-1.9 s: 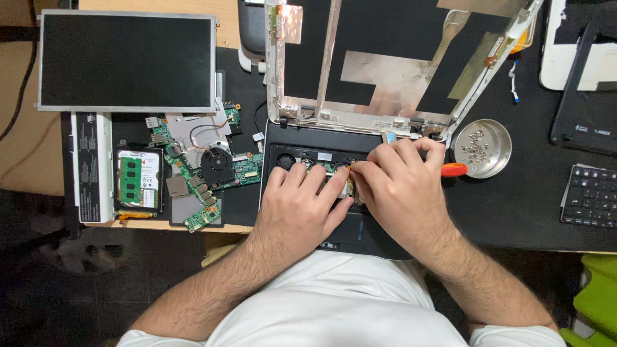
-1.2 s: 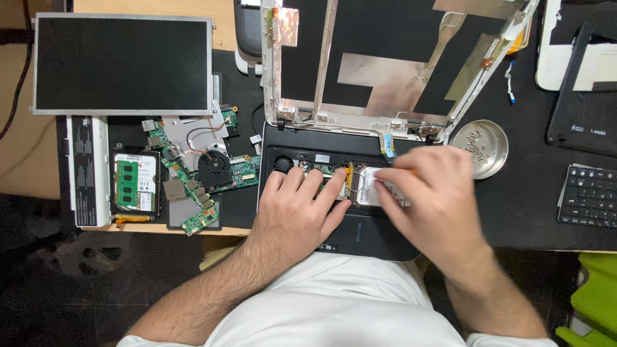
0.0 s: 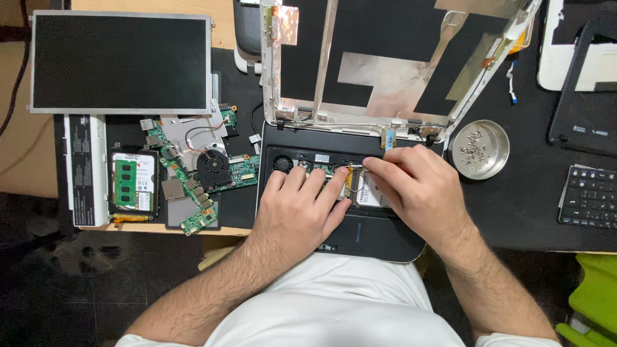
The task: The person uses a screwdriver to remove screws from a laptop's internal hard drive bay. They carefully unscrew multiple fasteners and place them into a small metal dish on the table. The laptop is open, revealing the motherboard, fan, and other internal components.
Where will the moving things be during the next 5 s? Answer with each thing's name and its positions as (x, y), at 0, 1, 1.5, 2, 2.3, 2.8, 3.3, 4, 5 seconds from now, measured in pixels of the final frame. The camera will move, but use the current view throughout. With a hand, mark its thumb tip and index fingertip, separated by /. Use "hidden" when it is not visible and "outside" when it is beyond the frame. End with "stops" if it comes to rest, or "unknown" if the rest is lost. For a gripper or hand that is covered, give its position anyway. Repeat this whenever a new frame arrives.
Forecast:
orange-red screwdriver: (362, 167) (360, 167) (360, 167) (381, 209) (365, 210) (409, 219) (460, 199) (478, 195) (402, 249)
round metal dish of screws: (480, 149) (480, 149) (480, 149) (480, 149) (480, 149) (480, 149) (480, 149) (481, 150) (384, 198)
left hand: (347, 198)/(344, 173) (348, 199)/(345, 178) (348, 199)/(345, 178) (361, 235)/(351, 224) (365, 233)/(364, 228) (337, 247)/(302, 243) (329, 220)/(302, 232) (342, 216)/(328, 217) (339, 217)/(315, 229)
right hand: (376, 169)/(367, 163) (373, 167)/(365, 163) (373, 167)/(364, 162) (361, 201)/(353, 198) (349, 207)/(346, 196) (398, 220)/(399, 205) (463, 201)/(466, 191) (472, 180)/(468, 174) (392, 222)/(388, 224)

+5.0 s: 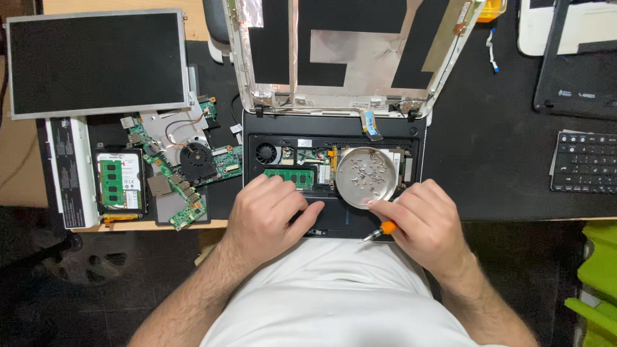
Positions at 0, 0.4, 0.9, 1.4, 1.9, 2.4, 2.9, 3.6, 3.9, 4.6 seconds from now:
orange-red screwdriver: (388, 227) (388, 224) (453, 213) (459, 207) (510, 163) (511, 152) (507, 151) (508, 150) (512, 150) (519, 148)
round metal dish of screws: (366, 177) (368, 173) (436, 158) (452, 159) stops
right hand: (376, 201)/(373, 204) (379, 198)/(375, 199) (435, 189)/(438, 188) (447, 186)/(447, 184) (498, 164)/(522, 157) (509, 147)/(531, 146) (499, 147)/(525, 146) (497, 146)/(522, 143) (504, 143)/(529, 144) (512, 141)/(535, 140)

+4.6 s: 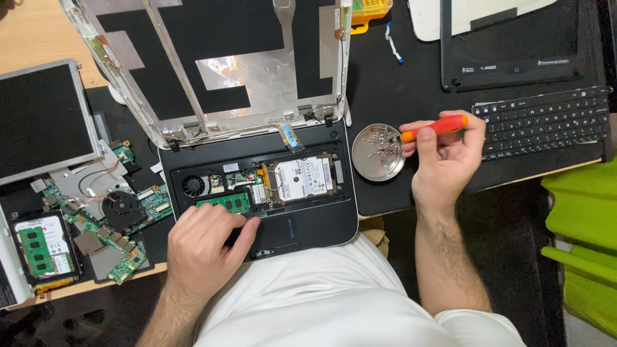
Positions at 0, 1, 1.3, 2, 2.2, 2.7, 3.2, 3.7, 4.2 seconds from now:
orange-red screwdriver: (433, 129) (176, 139) (188, 138) (188, 144) (179, 154) (156, 144) (140, 172) (133, 174) (152, 170)
left hand: (256, 216)/(239, 231) (263, 230)/(244, 239) (234, 227)/(224, 240) (218, 209)/(168, 181) (221, 209)/(168, 178) (226, 209)/(171, 180) (215, 208)/(175, 187) stops
right hand: (425, 124)/(444, 119) (162, 150)/(164, 132) (176, 147)/(183, 127) (174, 155)/(181, 136) (174, 167)/(161, 143) (161, 164)/(118, 151) (144, 180)/(110, 165) (135, 183)/(108, 171) (147, 171)/(129, 160)

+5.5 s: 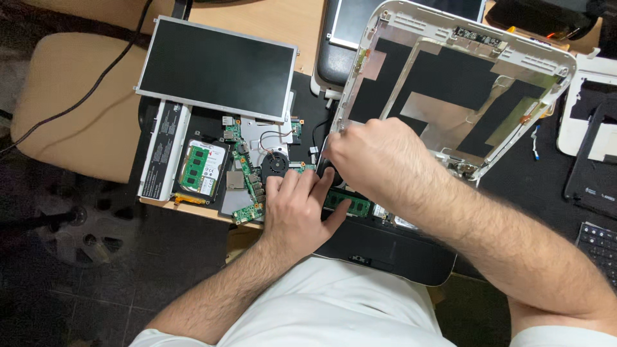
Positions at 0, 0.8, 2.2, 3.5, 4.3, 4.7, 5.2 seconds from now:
orange-red screwdriver: hidden hidden (454, 270) (543, 241) (543, 238) (538, 236) (547, 239)
left hand: (348, 200)/(330, 173) (349, 200)/(330, 175) (365, 230)/(359, 223) (386, 228)/(381, 227) (381, 228)/(376, 225) stops
right hand: (344, 151)/(349, 153) (346, 160)/(339, 156) (458, 269)/(441, 264) (529, 225)/(547, 236) (531, 222)/(544, 230) (524, 220)/(537, 229) (540, 222)/(550, 230)

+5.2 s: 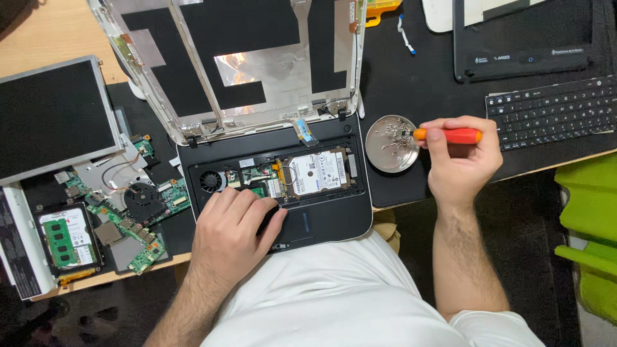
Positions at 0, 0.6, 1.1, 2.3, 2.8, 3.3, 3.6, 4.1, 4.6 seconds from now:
orange-red screwdriver: (444, 136) (448, 140) (325, 180) (328, 185) (327, 186) (324, 190) (324, 190) (324, 190) (323, 166)
left hand: (280, 207)/(274, 204) (284, 209)/(271, 208) (285, 195)/(264, 190) (274, 193)/(273, 191) (270, 192)/(269, 193) (268, 191)/(270, 190) (269, 190)/(269, 188) (271, 191)/(269, 183) (264, 187)/(264, 187)
right hand: (430, 122)/(446, 125) (441, 130)/(457, 129) (318, 179)/(328, 170) (320, 184)/(331, 173) (318, 187)/(331, 174) (312, 192)/(325, 180) (311, 194)/(325, 181) (312, 191)/(325, 179) (312, 165)/(325, 154)

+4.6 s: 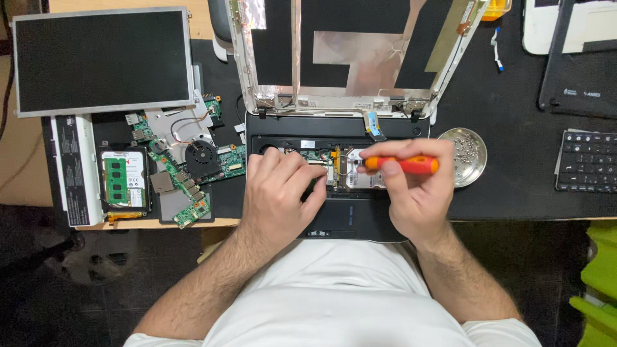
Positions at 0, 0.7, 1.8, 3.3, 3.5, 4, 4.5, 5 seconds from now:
orange-red screwdriver: (397, 165) (387, 149) (376, 148) (348, 137) (351, 136) (361, 132) (350, 136) (353, 138)
left hand: (323, 173)/(324, 173) (330, 186)/(329, 175) (347, 197)/(333, 160) (349, 212)/(318, 192) (349, 209)/(318, 192) (348, 205)/(320, 191) (346, 202)/(320, 191) (342, 198)/(320, 190)
right hand: (387, 162)/(402, 154) (367, 148)/(390, 135) (357, 146)/(376, 137) (337, 139)/(343, 125) (345, 138)/(355, 129) (350, 133)/(369, 124) (337, 139)/(347, 127) (344, 139)/(359, 133)

